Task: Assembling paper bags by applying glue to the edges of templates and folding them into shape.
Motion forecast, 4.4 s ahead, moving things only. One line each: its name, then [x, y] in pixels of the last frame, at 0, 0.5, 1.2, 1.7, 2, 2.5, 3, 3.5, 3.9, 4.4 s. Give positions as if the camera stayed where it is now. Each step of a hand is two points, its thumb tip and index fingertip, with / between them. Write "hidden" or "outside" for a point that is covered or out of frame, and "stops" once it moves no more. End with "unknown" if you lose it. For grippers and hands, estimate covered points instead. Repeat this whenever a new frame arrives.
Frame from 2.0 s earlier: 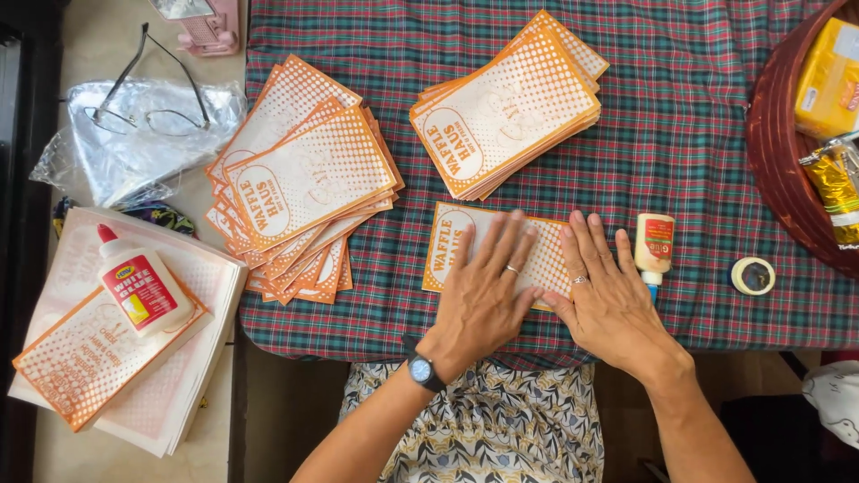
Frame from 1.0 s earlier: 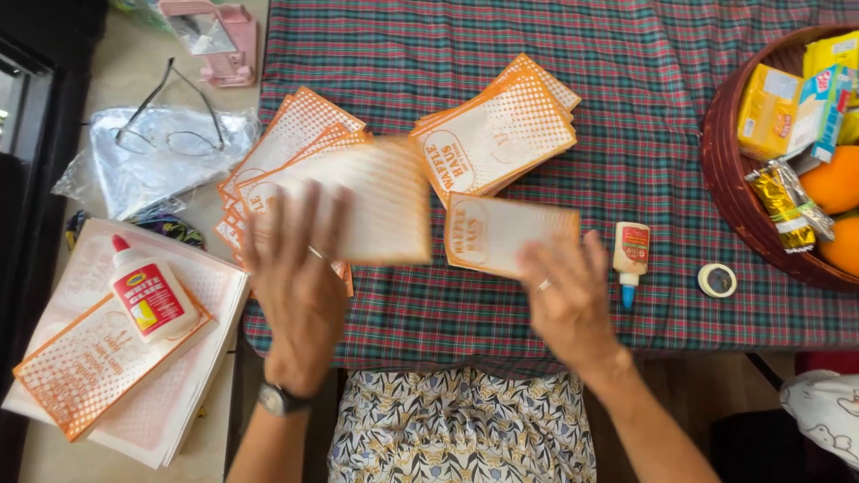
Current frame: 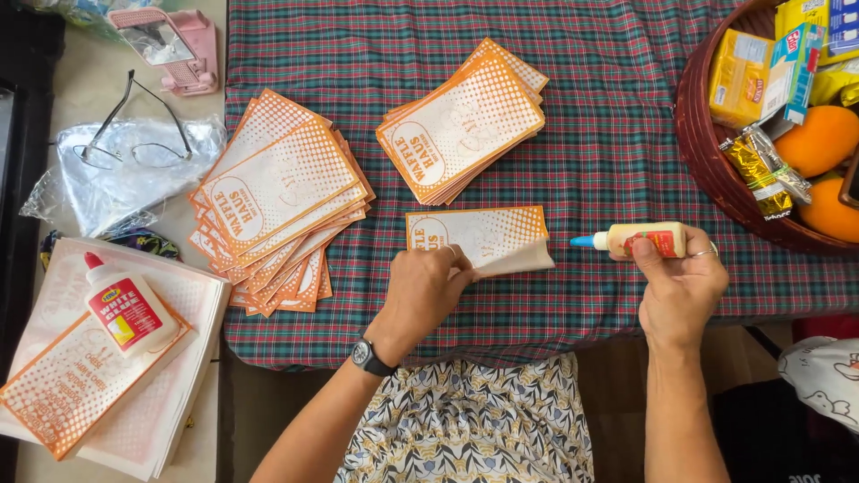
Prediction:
small glue bottle with blue tip: [638, 241] [595, 233] [595, 198] [603, 261] [575, 270] [449, 285] [627, 249] [608, 241] stops
left hand: [476, 271]/[464, 275] [463, 237]/[457, 239] [516, 265]/[510, 232] [517, 262]/[516, 219] [510, 244]/[504, 228] [504, 222]/[505, 238] [476, 319]/[471, 328] [428, 301]/[441, 292] [441, 301]/[444, 290] [536, 280]/[518, 212]
right hand: [639, 236]/[653, 235] [588, 231]/[605, 221] [578, 197]/[596, 189] [595, 264]/[607, 256] [564, 271]/[579, 264] [451, 292]/[459, 279] [630, 234]/[645, 223] [534, 286]/[522, 284] [530, 278]/[528, 274] [525, 291]/[519, 218]

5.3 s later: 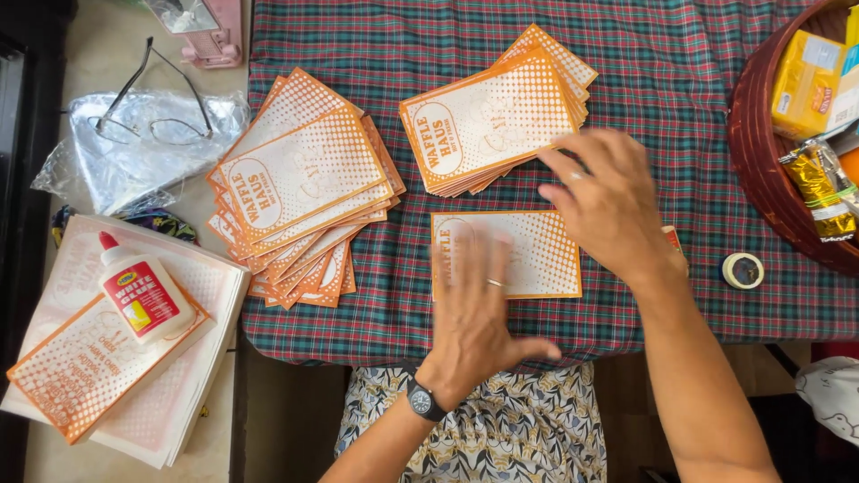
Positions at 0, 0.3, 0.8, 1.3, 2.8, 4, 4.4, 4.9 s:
small glue bottle with blue tip: [672, 243] [672, 243] [672, 243] [672, 243] [651, 251] [668, 272] [653, 283] [548, 294]
orange and white paper bag: [506, 255] [484, 332] [316, 183] stops
orange and white paper bag: [491, 122] [523, 145] [525, 260] [523, 255] [516, 243] [517, 235] [518, 235] [516, 227]
left hand: [568, 358]/[503, 235] [458, 368]/[509, 328] [400, 243]/[360, 184] [519, 308]/[514, 278] [569, 279]/[552, 216] [573, 289]/[550, 206] [559, 280]/[551, 208] [546, 237]/[547, 213]
right hand: [541, 191]/[541, 155] [550, 173]/[529, 165] [597, 280]/[595, 253] [613, 279]/[607, 244] [632, 253]/[650, 243] [656, 275]/[670, 266] [640, 289]/[651, 274] [533, 297]/[544, 286]

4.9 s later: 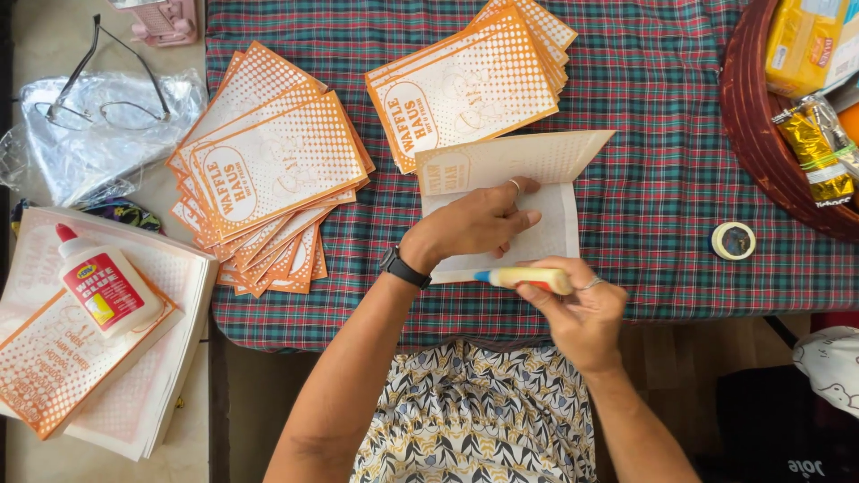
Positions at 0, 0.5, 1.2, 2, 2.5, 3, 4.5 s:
small glue bottle with blue tip: [529, 279] [611, 255] [641, 237] [641, 237] [641, 237] hidden [677, 245]
orange and white paper bag: [501, 208] [482, 235] [472, 244] [477, 245] [474, 245] [477, 243] [278, 162]
orange and white paper bag: [466, 93] [466, 93] [466, 93] [466, 93] [466, 93] [466, 108] [482, 245]
left hand: [530, 217]/[533, 192] [515, 227]/[514, 207] [411, 287]/[432, 282] [434, 281]/[429, 278] [448, 239]/[463, 199] [529, 342]/[484, 230] [480, 285]/[464, 287]
right hand: [518, 282]/[528, 269] [622, 247]/[655, 217] [532, 297]/[521, 295] [533, 299]/[552, 210] [531, 297]/[553, 207] [524, 163]/[534, 147] [679, 245]/[703, 233]

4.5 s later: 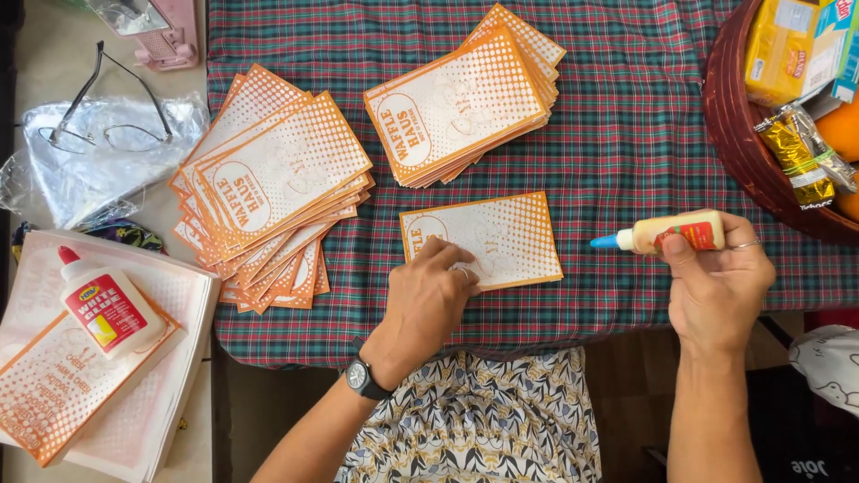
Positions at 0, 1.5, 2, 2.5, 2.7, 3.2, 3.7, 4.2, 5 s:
small glue bottle with blue tip: [668, 235] [608, 245] [549, 272] [490, 279] [627, 235] [639, 231] stops
left hand: [481, 282]/[466, 285] [523, 260]/[502, 195] [497, 232]/[497, 219] [496, 220]/[494, 231] [502, 272]/[506, 262] [417, 312]/[436, 290] [418, 308]/[431, 288] [448, 300]/[435, 292] [429, 250]/[393, 214]
right hand: [671, 236]/[692, 224] [600, 250]/[615, 236] [531, 276]/[548, 263] [490, 287]/[500, 266] [630, 225]/[661, 203] [551, 289]/[543, 279] [542, 285]/[537, 275] [546, 279]/[524, 204] [557, 285]/[524, 199]

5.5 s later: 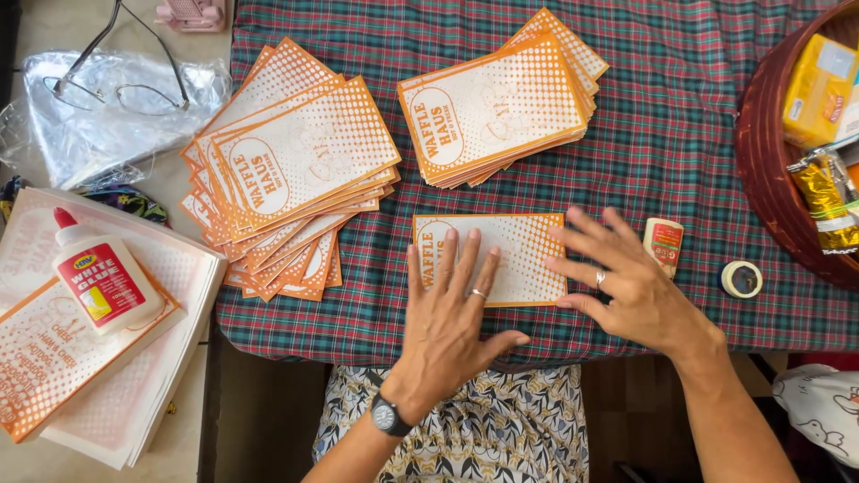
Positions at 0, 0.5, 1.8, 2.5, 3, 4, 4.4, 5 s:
orange and white paper bag: [489, 260] [484, 302] [514, 359] [473, 283] [473, 285] [477, 282] [481, 340] [292, 159]
orange and white paper bag: [491, 110] [491, 110] [491, 110] [491, 110] [491, 110] [491, 110] [491, 110] [501, 270]
left hand: [532, 339]/[496, 246] [455, 357]/[455, 337] [438, 355]/[440, 342] [512, 371]/[520, 337] [476, 364]/[459, 331] [436, 270]/[393, 216] [429, 385]/[500, 327] [471, 294]/[469, 293]
right hand: [561, 302]/[546, 261] [560, 350]/[562, 340] [611, 364]/[623, 355] [535, 337]/[540, 301] [527, 339]/[542, 249] [530, 323]/[533, 242] [546, 151]/[510, 119] [594, 296]/[586, 267]

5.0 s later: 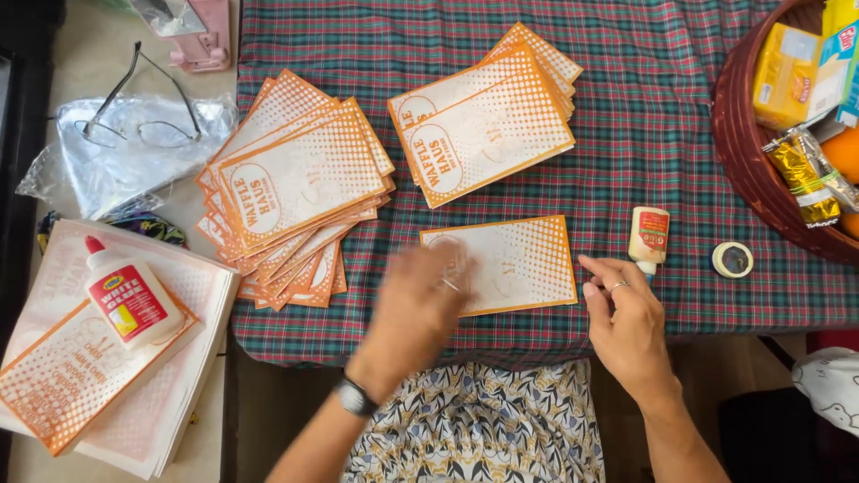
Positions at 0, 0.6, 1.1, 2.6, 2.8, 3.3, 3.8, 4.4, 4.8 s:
small glue bottle with blue tip: [648, 237] [648, 237] [657, 236] [645, 279] [628, 284] [497, 306] [648, 255] stops
orange and white paper bag: [499, 266] [502, 266] [500, 255] [491, 239] [492, 243] [488, 232] [495, 258] [489, 262] [488, 263]
left hand: [470, 289]/[469, 288] [497, 290]/[498, 291] [529, 292]/[553, 293] [547, 272]/[522, 214] [533, 270]/[522, 215] [525, 230]/[519, 242] [536, 322]/[537, 298] [439, 325]/[453, 302] [437, 321]/[452, 300]
right hand: [590, 285]/[579, 258] [591, 288]/[586, 286] [644, 244]/[658, 224] [639, 283]/[655, 270] [618, 290]/[634, 276] [485, 312]/[497, 299] [651, 243]/[675, 234] [561, 302]/[552, 292] [555, 300]/[549, 289]

